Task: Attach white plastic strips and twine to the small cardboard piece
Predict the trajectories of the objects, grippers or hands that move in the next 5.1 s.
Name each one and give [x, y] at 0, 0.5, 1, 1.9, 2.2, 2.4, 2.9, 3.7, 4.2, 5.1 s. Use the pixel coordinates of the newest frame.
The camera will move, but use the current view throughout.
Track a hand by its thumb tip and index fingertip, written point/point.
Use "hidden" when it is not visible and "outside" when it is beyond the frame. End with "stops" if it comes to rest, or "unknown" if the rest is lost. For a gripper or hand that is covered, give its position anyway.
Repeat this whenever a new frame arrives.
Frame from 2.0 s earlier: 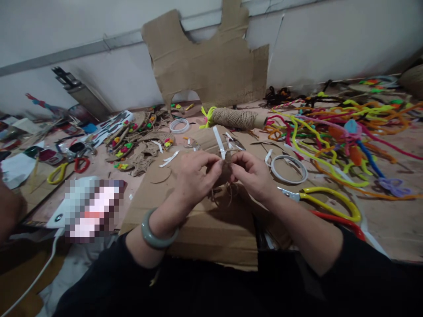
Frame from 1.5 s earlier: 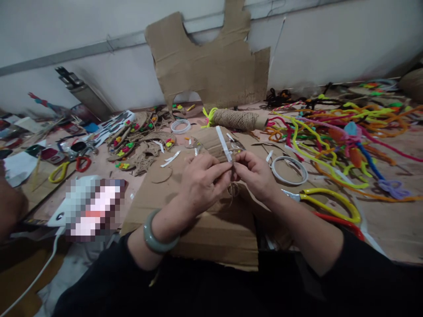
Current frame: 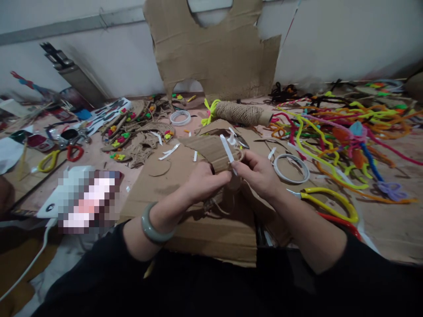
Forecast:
small cardboard cutout with white tape strip and twine: [219, 158] [214, 156] [214, 156] [213, 157] [214, 157] [213, 158] [213, 158] [213, 157] [225, 163] [229, 161]
left hand: [231, 173]/[236, 175] [225, 160]/[226, 158] unknown
right hand: [230, 165]/[235, 168] [236, 157]/[238, 162] [232, 166]/[229, 171] [231, 167]/[230, 171] [232, 165]/[231, 170] [231, 165]/[230, 171] [231, 166]/[232, 171] [230, 165]/[226, 168] [238, 156]/[234, 158] [238, 152]/[239, 160]

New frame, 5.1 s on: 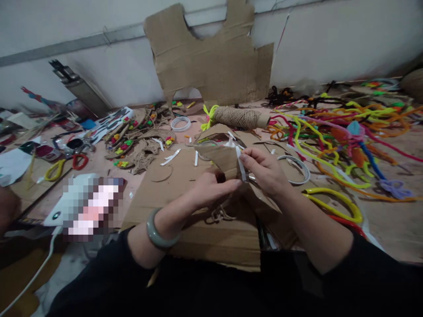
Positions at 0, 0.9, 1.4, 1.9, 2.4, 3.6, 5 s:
small cardboard cutout with white tape strip and twine: [228, 165] [215, 160] [217, 160] [216, 161] [216, 161] [212, 159] [218, 163]
left hand: [239, 181]/[239, 177] [228, 165]/[229, 162] [231, 167]/[232, 163] [228, 166]/[230, 162] [227, 166]/[231, 163] [227, 164]/[227, 160] [230, 174]/[234, 172]
right hand: [236, 155]/[238, 163] [229, 166]/[231, 168] [232, 164]/[235, 170] [236, 161]/[233, 164] [235, 165]/[232, 170] [230, 165]/[230, 172] [237, 167]/[234, 172]

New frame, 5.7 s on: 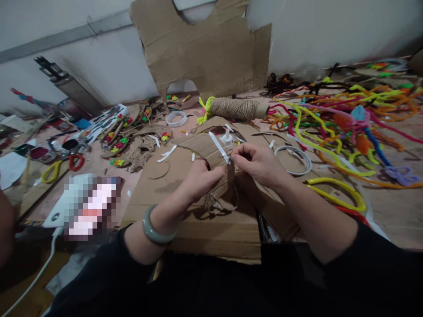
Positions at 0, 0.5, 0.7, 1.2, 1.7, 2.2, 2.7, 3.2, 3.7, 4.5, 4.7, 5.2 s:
small cardboard cutout with white tape strip and twine: [215, 158] [214, 159] [215, 159] [214, 158] [217, 160] [217, 162] [216, 160] [214, 155] [213, 159] [205, 152] [205, 153] [196, 149]
left hand: [226, 169]/[232, 163] [226, 167]/[230, 163] [225, 169]/[230, 164] [226, 168]/[229, 167] [226, 171]/[229, 168] [225, 172]/[227, 167] [226, 166]/[228, 164] [225, 161]/[224, 163] [225, 162]/[226, 157] [218, 152]/[221, 148] [219, 153]/[221, 148] [206, 146]/[206, 150]
right hand: [231, 157]/[232, 162] [233, 160]/[229, 164] [235, 159]/[232, 163] [231, 162]/[228, 165] [235, 162]/[233, 167] [234, 159]/[234, 163] [232, 159]/[232, 163] [241, 149]/[235, 153] [239, 154]/[230, 158] [211, 151]/[221, 157] [213, 155]/[219, 156] [206, 140]/[210, 142]

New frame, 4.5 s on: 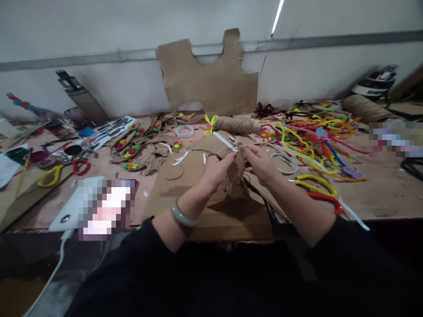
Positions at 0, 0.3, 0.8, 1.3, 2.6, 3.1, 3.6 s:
small cardboard cutout with white tape strip and twine: [225, 152] [223, 154] [214, 151] [217, 157] [212, 156] [214, 156] [216, 156]
left hand: [236, 152]/[235, 151] [235, 153]/[234, 151] [224, 149]/[222, 153] unknown
right hand: [236, 148]/[236, 157] [233, 153]/[235, 156] [225, 143]/[226, 146] [226, 154]/[226, 159] [225, 158]/[223, 160] [227, 157]/[226, 162] [229, 157]/[228, 160]

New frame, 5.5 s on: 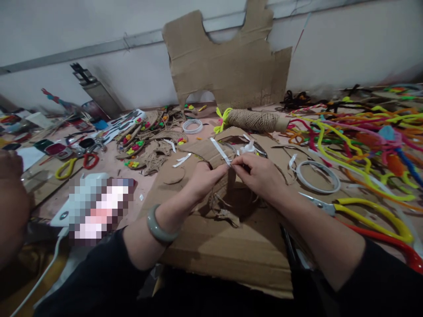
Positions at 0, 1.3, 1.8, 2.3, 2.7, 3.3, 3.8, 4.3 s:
small cardboard cutout with white tape strip and twine: [219, 161] [216, 161] [217, 161] [215, 160] [233, 154] [231, 164] [231, 167] [226, 160]
left hand: [230, 165]/[230, 167] [228, 166]/[229, 164] [229, 167]/[228, 166] [229, 168]/[227, 170] [228, 164]/[227, 171] [215, 153]/[212, 151] [217, 161]/[219, 157] [209, 154]/[214, 149]
right hand: [235, 165]/[232, 170] [232, 164]/[234, 169] [232, 169]/[233, 173] [230, 169]/[231, 174] [244, 148]/[246, 151] [246, 151]/[245, 154] [249, 147]/[248, 151] [251, 162]/[245, 166]

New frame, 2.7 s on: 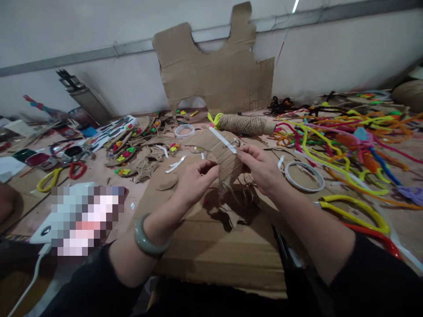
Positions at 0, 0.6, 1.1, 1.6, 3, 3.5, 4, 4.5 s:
small cardboard cutout with white tape strip and twine: [223, 158] [222, 168] [222, 171] [216, 165] [220, 186] [222, 187] [221, 188] [220, 184]
left hand: [219, 168]/[218, 175] [205, 159]/[203, 156] [208, 165]/[210, 161] [200, 160]/[204, 154] [222, 182]/[231, 178] [224, 183]/[231, 182] [223, 182]/[229, 185] [220, 179]/[230, 176]
right hand: [233, 152]/[236, 155] [235, 155]/[235, 158] [238, 151]/[238, 154] [240, 165]/[234, 169] [224, 177]/[222, 178] [226, 174]/[225, 178] [225, 173]/[222, 176] [224, 173]/[219, 173]

